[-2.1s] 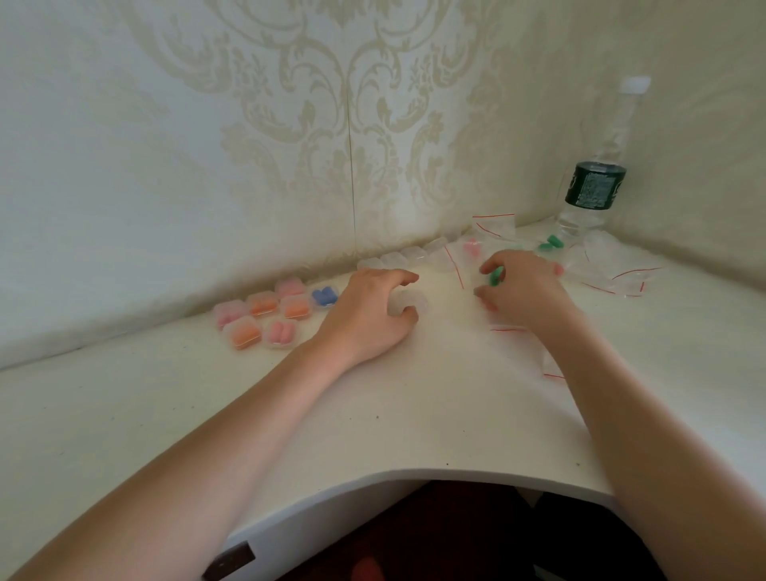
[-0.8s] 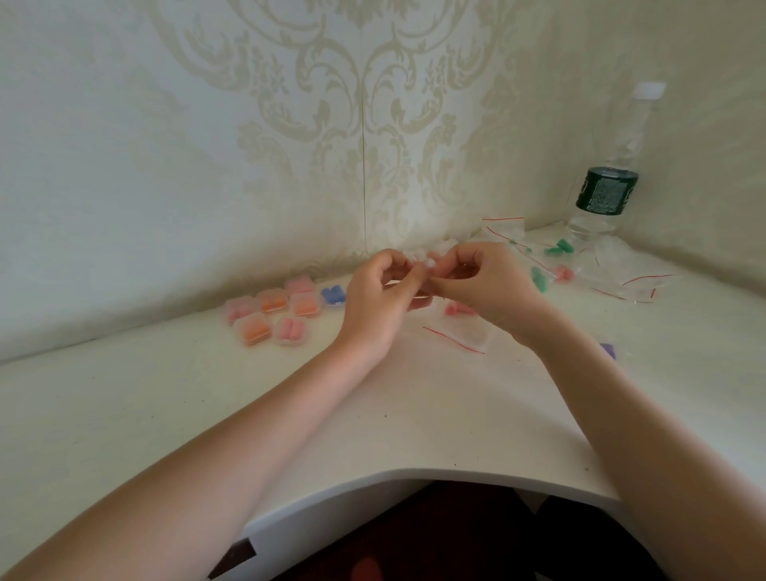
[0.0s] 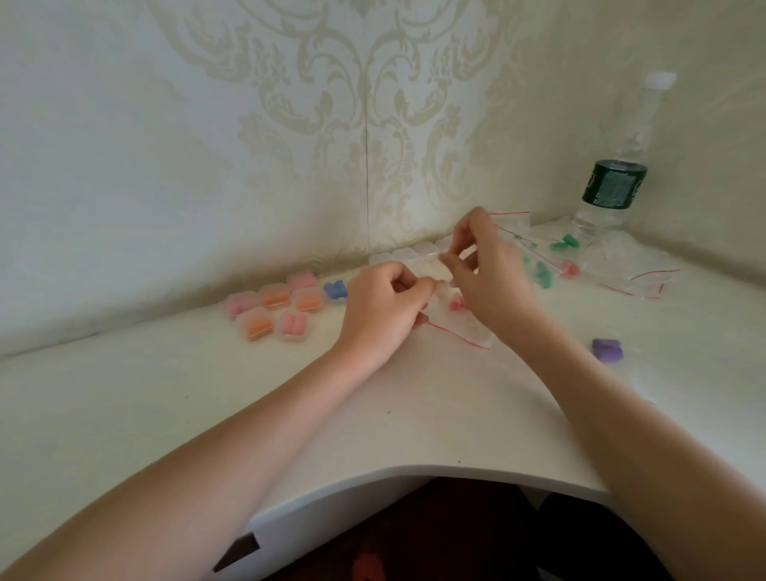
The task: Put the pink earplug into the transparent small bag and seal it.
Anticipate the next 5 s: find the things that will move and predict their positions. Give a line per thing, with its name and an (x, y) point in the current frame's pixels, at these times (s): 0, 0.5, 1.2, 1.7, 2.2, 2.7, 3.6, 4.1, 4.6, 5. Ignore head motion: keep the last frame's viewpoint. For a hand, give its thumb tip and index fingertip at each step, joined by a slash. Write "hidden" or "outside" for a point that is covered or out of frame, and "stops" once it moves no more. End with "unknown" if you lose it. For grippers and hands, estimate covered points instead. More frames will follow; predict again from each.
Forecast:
small clear zip bag with red seal line: (440, 295) (439, 278) (436, 268) (424, 267) (416, 275) hidden hidden hidden hidden hidden
pale pink earplugs: hidden hidden (426, 270) (434, 267) (444, 258) (429, 263) (364, 304) hidden hidden hidden
small clear plastic case: (382, 260) hidden hidden hidden hidden hidden (427, 269) (410, 263) (417, 272) (428, 276)
left hand: (425, 280)/(421, 297) (435, 277)/(429, 289) (404, 269)/(396, 263) (381, 275)/(364, 265) (390, 259)/(386, 213) (417, 262)/(427, 257) (382, 278)/(400, 293) (422, 265)/(403, 266) (428, 276)/(416, 253) (433, 280)/(428, 255)
right hand: (447, 252)/(451, 248) (460, 277)/(441, 275) (433, 276)/(419, 261) (427, 267)/(429, 265) (442, 258)/(437, 260) (422, 260)/(435, 258) (417, 277)/(418, 256) (407, 279)/(403, 245) (426, 264)/(408, 257) (449, 276)/(420, 262)

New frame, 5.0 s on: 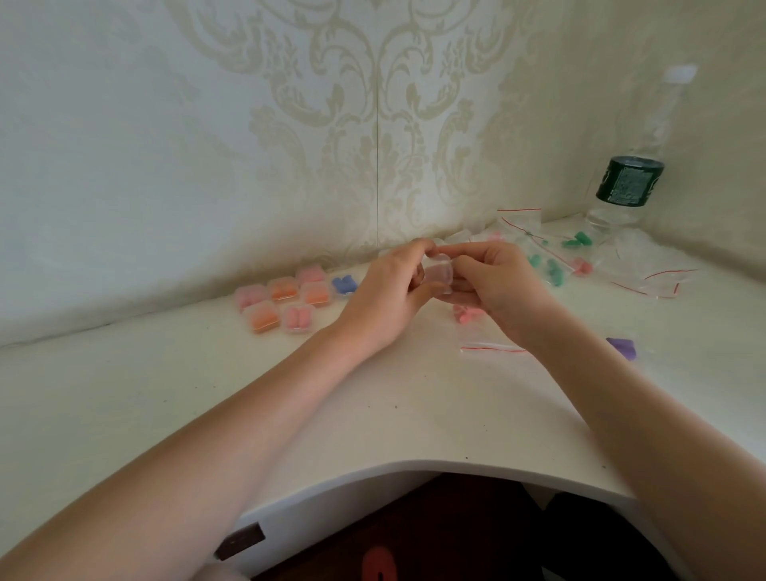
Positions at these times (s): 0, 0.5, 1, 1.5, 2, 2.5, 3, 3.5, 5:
pale pink earplugs: hidden hidden hidden hidden hidden hidden (398, 291) (397, 282) (420, 280)
small clear plastic case: (437, 272) (434, 260) (452, 275) (444, 279) (437, 272) (439, 270) (402, 289) (399, 284) (420, 280)
left hand: (442, 276)/(437, 250) (410, 256)/(414, 257) (408, 254)/(408, 236) (438, 282)/(429, 274) (438, 297)/(414, 273) (438, 268)/(420, 299) (385, 253)/(400, 269) (387, 235)/(401, 268) (424, 261)/(443, 271)
right hand: (458, 272)/(430, 258) (443, 259)/(444, 243) (461, 277)/(455, 263) (458, 273)/(448, 262) (441, 262)/(436, 255) (440, 251)/(443, 234) (393, 300)/(390, 282) (397, 279)/(403, 279) (416, 273)/(420, 265)

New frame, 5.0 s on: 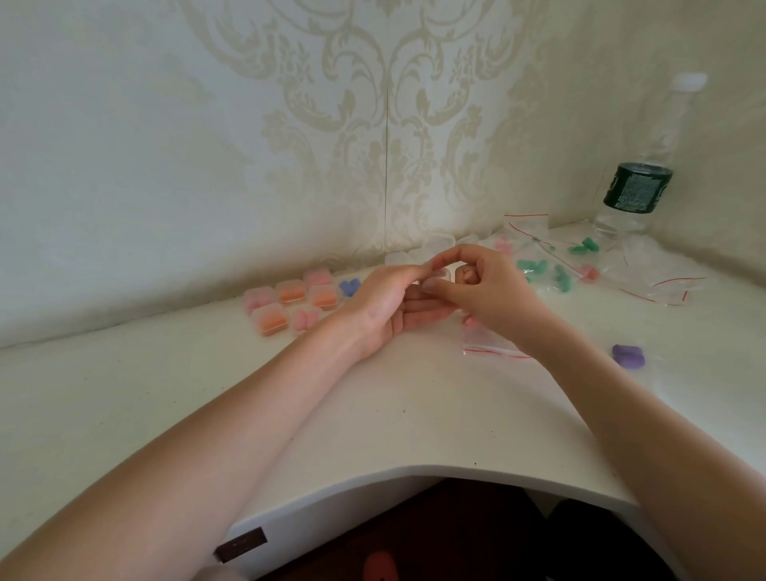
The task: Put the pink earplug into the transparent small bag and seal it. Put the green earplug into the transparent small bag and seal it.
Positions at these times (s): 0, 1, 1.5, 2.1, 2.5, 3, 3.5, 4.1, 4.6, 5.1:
small clear zip bag with red seal line: hidden hidden hidden hidden hidden hidden hidden (542, 233) (644, 297) (668, 301)
pale pink earplugs: (427, 284) (433, 280) (427, 275) (435, 273) (446, 265) (369, 253) (364, 269) stops
small clear plastic case: (427, 284) (433, 280) (430, 275) (435, 272) (446, 265) (370, 254) (365, 271) stops
left hand: (431, 266)/(451, 276) (435, 277)/(447, 279) (420, 263)/(437, 275) (411, 253)/(443, 275) (431, 257)/(447, 272) (385, 258)/(362, 245) (364, 271)/(350, 263) (535, 223)/(538, 212) (665, 306)/(647, 271) (505, 296)/(503, 268)
right hand: (424, 277)/(428, 270) (440, 277)/(429, 270) (452, 260)/(428, 245) (423, 297)/(422, 256) (442, 262)/(435, 251) (455, 267)/(439, 239) (443, 292)/(433, 295) (563, 240)/(566, 222) (677, 292)/(685, 247) (540, 278)/(528, 254)

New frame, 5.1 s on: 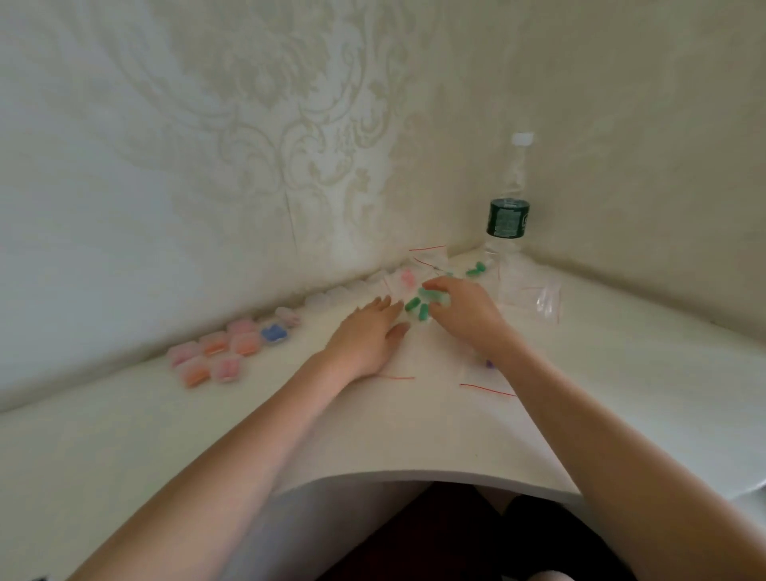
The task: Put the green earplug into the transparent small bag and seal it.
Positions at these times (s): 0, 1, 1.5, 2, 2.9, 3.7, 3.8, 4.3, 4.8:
small clear zip bag with red seal line: (409, 303) (382, 287) (382, 303) (369, 306) (364, 301) (360, 301) (359, 300) (357, 297) (363, 303)
green earplugs: (418, 308) (389, 284) (387, 290) hidden hidden (350, 297) (349, 296) (346, 290) (357, 289)
left hand: (404, 322)/(403, 297) (369, 294)/(357, 273) (361, 308)/(364, 306) (353, 297)/(355, 300) (361, 300)/(362, 308) (357, 313)/(359, 318) (358, 313)/(360, 318) (354, 299)/(361, 317) (351, 298)/(358, 318)
right hand: (431, 302)/(422, 283) (394, 269)/(391, 267) (400, 274)/(408, 267) (359, 308)/(358, 294) (365, 300)/(370, 306) (370, 296)/(376, 296) (371, 294)/(376, 295) (374, 307)/(361, 301) (367, 296)/(366, 304)

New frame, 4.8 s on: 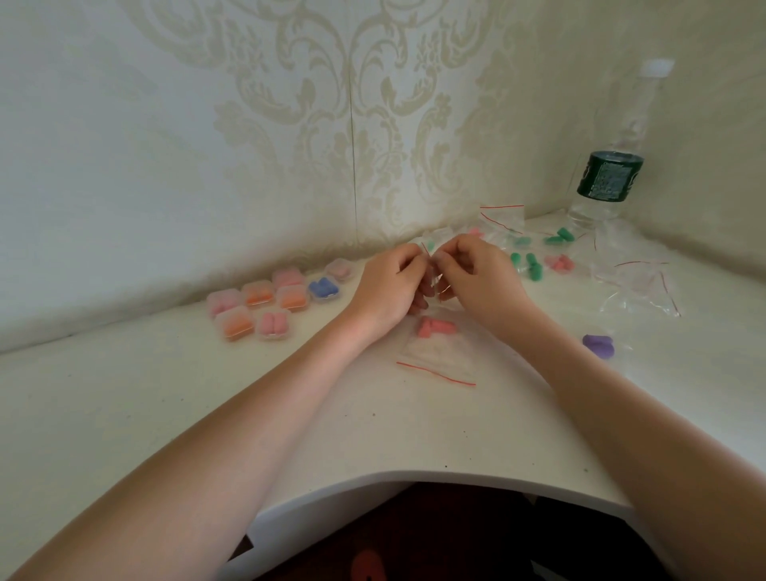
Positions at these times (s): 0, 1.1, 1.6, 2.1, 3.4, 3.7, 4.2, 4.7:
small clear zip bag with red seal line: (433, 264) (428, 271) (428, 270) (444, 289) (445, 250) (442, 254) (439, 253) (428, 251)
green earplugs: (430, 246) (427, 283) (424, 280) hidden (442, 246) (434, 254) (440, 253) (446, 252)
left hand: (419, 256)/(427, 280) (417, 258)/(420, 280) (409, 255)/(410, 278) (435, 263)/(426, 288) (426, 255)/(425, 260) (416, 259)/(427, 256) (420, 245)/(427, 257) (412, 249)/(420, 256)
right hand: (437, 256)/(435, 265) (433, 264)/(443, 239) (443, 252)/(449, 243) (475, 245)/(468, 241) (466, 250)/(426, 247) (435, 258)/(427, 256) (433, 263)/(435, 256) (443, 260)/(439, 253)

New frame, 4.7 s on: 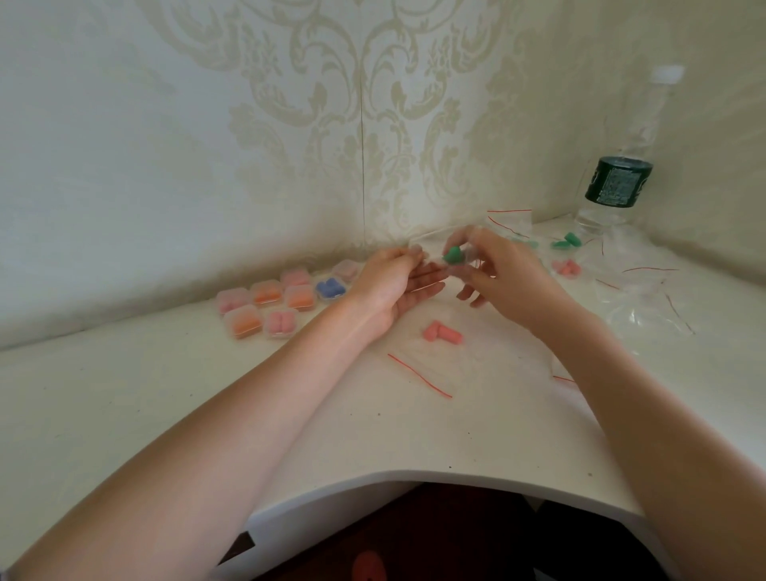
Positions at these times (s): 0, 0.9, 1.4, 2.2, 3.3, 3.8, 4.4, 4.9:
small clear zip bag with red seal line: (436, 253) (423, 282) (423, 333) stops
green earplugs: (454, 255) (507, 226) (500, 271) hidden hidden (489, 263) hidden hidden
left hand: (419, 252)/(428, 259) (389, 245)/(399, 253) (392, 249)/(371, 278) (443, 275)/(440, 245) (455, 258)/(447, 242) (435, 238)/(445, 245) (435, 242)/(436, 249) (438, 241)/(437, 250)
right hand: (450, 263)/(447, 256) (495, 234)/(493, 226) (502, 270)/(492, 257) (498, 263)/(486, 277) (452, 236)/(466, 267) (446, 243)/(435, 236) (454, 253)/(464, 273) (448, 253)/(438, 256)

